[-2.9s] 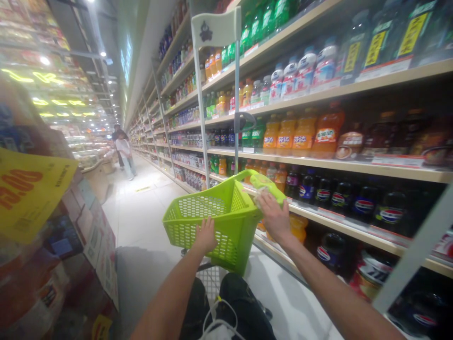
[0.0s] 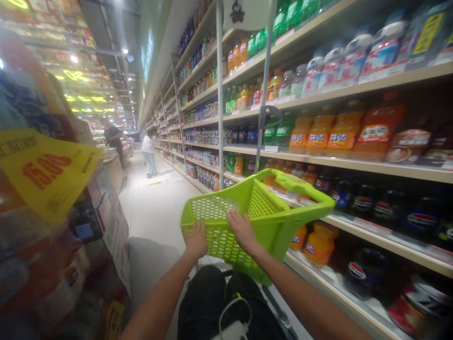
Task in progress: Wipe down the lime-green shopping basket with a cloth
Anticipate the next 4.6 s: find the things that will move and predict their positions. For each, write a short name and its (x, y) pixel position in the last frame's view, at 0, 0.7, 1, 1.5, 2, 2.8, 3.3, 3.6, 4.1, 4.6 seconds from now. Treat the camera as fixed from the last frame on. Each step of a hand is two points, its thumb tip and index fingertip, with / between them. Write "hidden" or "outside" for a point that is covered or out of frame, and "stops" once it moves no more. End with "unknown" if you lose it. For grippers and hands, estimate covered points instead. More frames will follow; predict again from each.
lime-green shopping basket cart: (244, 225) (248, 226) (248, 222) (246, 218) (246, 216) (242, 215) (242, 216) (241, 216) (239, 211) (234, 204)
small white cloth: (231, 212) (251, 215) (222, 214) (219, 213) (221, 211) (260, 202) (253, 203) (260, 203) (257, 199) (231, 200)
left hand: (205, 236)/(204, 215) (202, 238)/(202, 218) (202, 235)/(201, 216) (202, 233)/(201, 214) (209, 226)/(208, 209) (222, 227)/(222, 209) (230, 229)/(232, 210) (224, 228)/(224, 210) (220, 224)/(221, 207) (215, 219)/(212, 203)
right hand: (237, 217)/(226, 208) (255, 218)/(246, 206) (226, 221)/(218, 210) (224, 217)/(215, 210) (228, 216)/(217, 206) (265, 211)/(255, 199) (262, 214)/(250, 203) (268, 214)/(258, 200) (259, 208)/(251, 196) (232, 206)/(226, 198)

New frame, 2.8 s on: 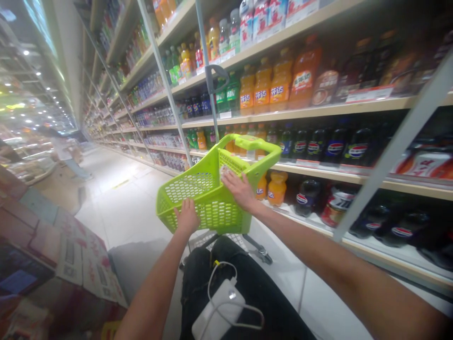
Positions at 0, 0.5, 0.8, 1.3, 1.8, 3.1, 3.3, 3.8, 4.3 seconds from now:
lime-green shopping basket cart: (212, 191) (213, 192) (212, 192) (210, 187) (204, 182) (197, 177) (196, 179) (197, 179) (202, 177)
small white cloth: (225, 173) (219, 175) (226, 173) (223, 171) (200, 179) (186, 186) (201, 175) (186, 184) (192, 181)
left hand: (198, 209)/(194, 191) (206, 207)/(203, 189) (200, 209)/(196, 191) (195, 206)/(193, 189) (190, 204)/(183, 188) (173, 212)/(168, 199) stops
right hand: (232, 180)/(220, 172) (229, 184)/(217, 176) (235, 181)/(223, 172) (227, 178)/(217, 170) (203, 185)/(195, 179) (194, 190)/(183, 186) (205, 181)/(196, 175) (194, 189)/(184, 185) (200, 187)/(190, 185)

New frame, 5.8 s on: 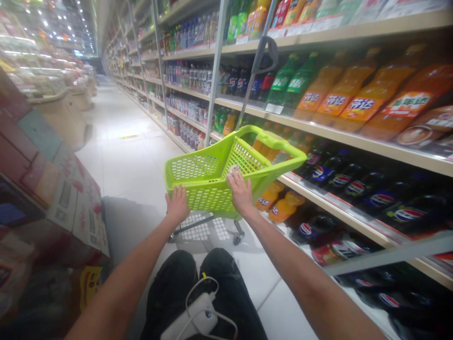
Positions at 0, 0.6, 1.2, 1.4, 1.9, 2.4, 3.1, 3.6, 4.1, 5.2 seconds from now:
lime-green shopping basket cart: (223, 177) (223, 174) (222, 174) (221, 176) (222, 175) (217, 174) (209, 172) (210, 172) (210, 172) (213, 170)
small white cloth: (233, 172) (235, 170) (258, 163) (242, 167) (274, 157) (244, 161) (216, 171) (216, 180) (220, 187) (227, 187)
left hand: (186, 199)/(185, 181) (195, 196)/(195, 179) (183, 194)/(182, 178) (185, 195)/(183, 178) (181, 194)/(180, 178) (180, 201)/(180, 184) (185, 205)/(184, 186) (187, 205)/(188, 186) (191, 205)/(193, 186) (191, 210)/(196, 193)
right hand: (235, 182)/(226, 170) (236, 179)/(228, 168) (259, 174)/(251, 162) (246, 177)/(237, 166) (270, 169)/(265, 155) (244, 167)/(237, 158) (220, 182)/(211, 170) (222, 187)/(213, 176) (223, 196)/(217, 185) (228, 197)/(221, 185)

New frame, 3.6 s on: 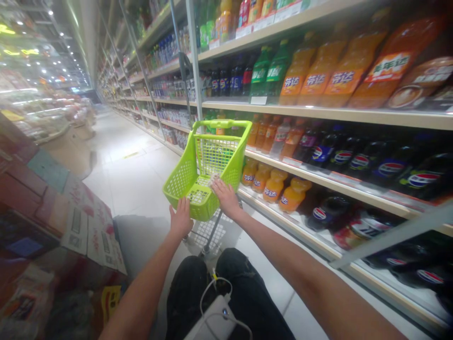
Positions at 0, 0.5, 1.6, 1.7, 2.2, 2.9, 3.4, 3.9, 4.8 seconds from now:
lime-green shopping basket cart: (207, 175) (207, 174) (209, 172) (210, 171) (214, 172) (216, 168) (218, 167) stops
small white cloth: (214, 181) (220, 188) (226, 187) (222, 187) (214, 207) (232, 207) (241, 199) (253, 189) (251, 193)
left hand: (191, 211)/(189, 192) (195, 210)/(193, 192) (195, 215)/(197, 198) (198, 217)/(201, 198) (205, 228)/(208, 210) (226, 216)/(229, 199) (235, 209)/(238, 194) (241, 206)/(244, 191) (232, 206)/(237, 193)
right hand: (221, 187)/(211, 178) (223, 196)/(216, 186) (228, 196)/(220, 185) (224, 197)/(216, 186) (219, 213)/(211, 206) (236, 212)/(227, 204) (245, 205)/(236, 197) (254, 195)/(247, 185) (253, 201)/(246, 189)

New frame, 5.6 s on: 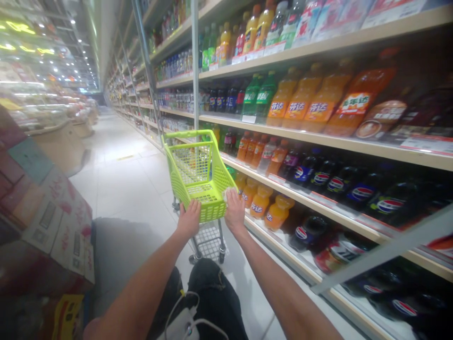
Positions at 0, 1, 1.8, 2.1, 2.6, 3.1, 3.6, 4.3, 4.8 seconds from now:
lime-green shopping basket cart: (200, 179) (192, 186) (188, 190) (187, 190) (188, 191) (183, 191) (181, 195) (181, 196) (178, 195)
small white cloth: (229, 193) (206, 202) (211, 205) (209, 208) (220, 202) (197, 210) (196, 218) (218, 211) (214, 217)
left hand: (195, 211)/(201, 196) (176, 224)/(181, 205) (165, 226)/(170, 206) (165, 226)/(170, 208) (180, 233)/(183, 211) (187, 234)/(189, 213) (181, 222)/(186, 205) (198, 224)/(202, 203) (186, 216)/(188, 195)
right hand: (228, 198)/(224, 184) (210, 209)/(200, 200) (213, 212)/(206, 201) (212, 211)/(205, 201) (223, 204)/(216, 193) (201, 215)/(193, 203) (205, 223)/(194, 207) (222, 216)/(215, 203) (215, 218)/(211, 206)

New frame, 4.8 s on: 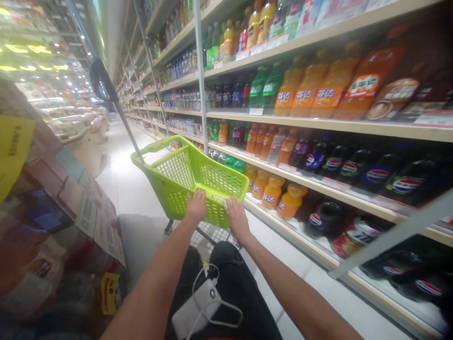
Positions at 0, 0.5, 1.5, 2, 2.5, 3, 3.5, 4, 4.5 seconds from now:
lime-green shopping basket cart: (195, 185) (195, 184) (203, 191) (206, 194) (200, 193) (202, 192) (204, 192) (208, 194) (209, 188)
small white cloth: (229, 203) (246, 191) (228, 188) (239, 190) (220, 186) (225, 188) (230, 186) (196, 178) (197, 176)
left hand: (204, 202)/(204, 184) (192, 192)/(196, 178) (185, 194)/(188, 178) (188, 194)/(192, 180) (180, 193)/(182, 177) (183, 193)/(186, 178) (183, 195)/(184, 178) (193, 186)/(198, 171) (210, 185)/(207, 178)
right hand: (230, 204)/(226, 194) (249, 195)/(245, 182) (233, 195)/(225, 184) (242, 194)/(237, 181) (226, 194)/(216, 182) (227, 191)/(220, 180) (233, 196)/(225, 184) (198, 189)/(194, 178) (218, 194)/(213, 183)

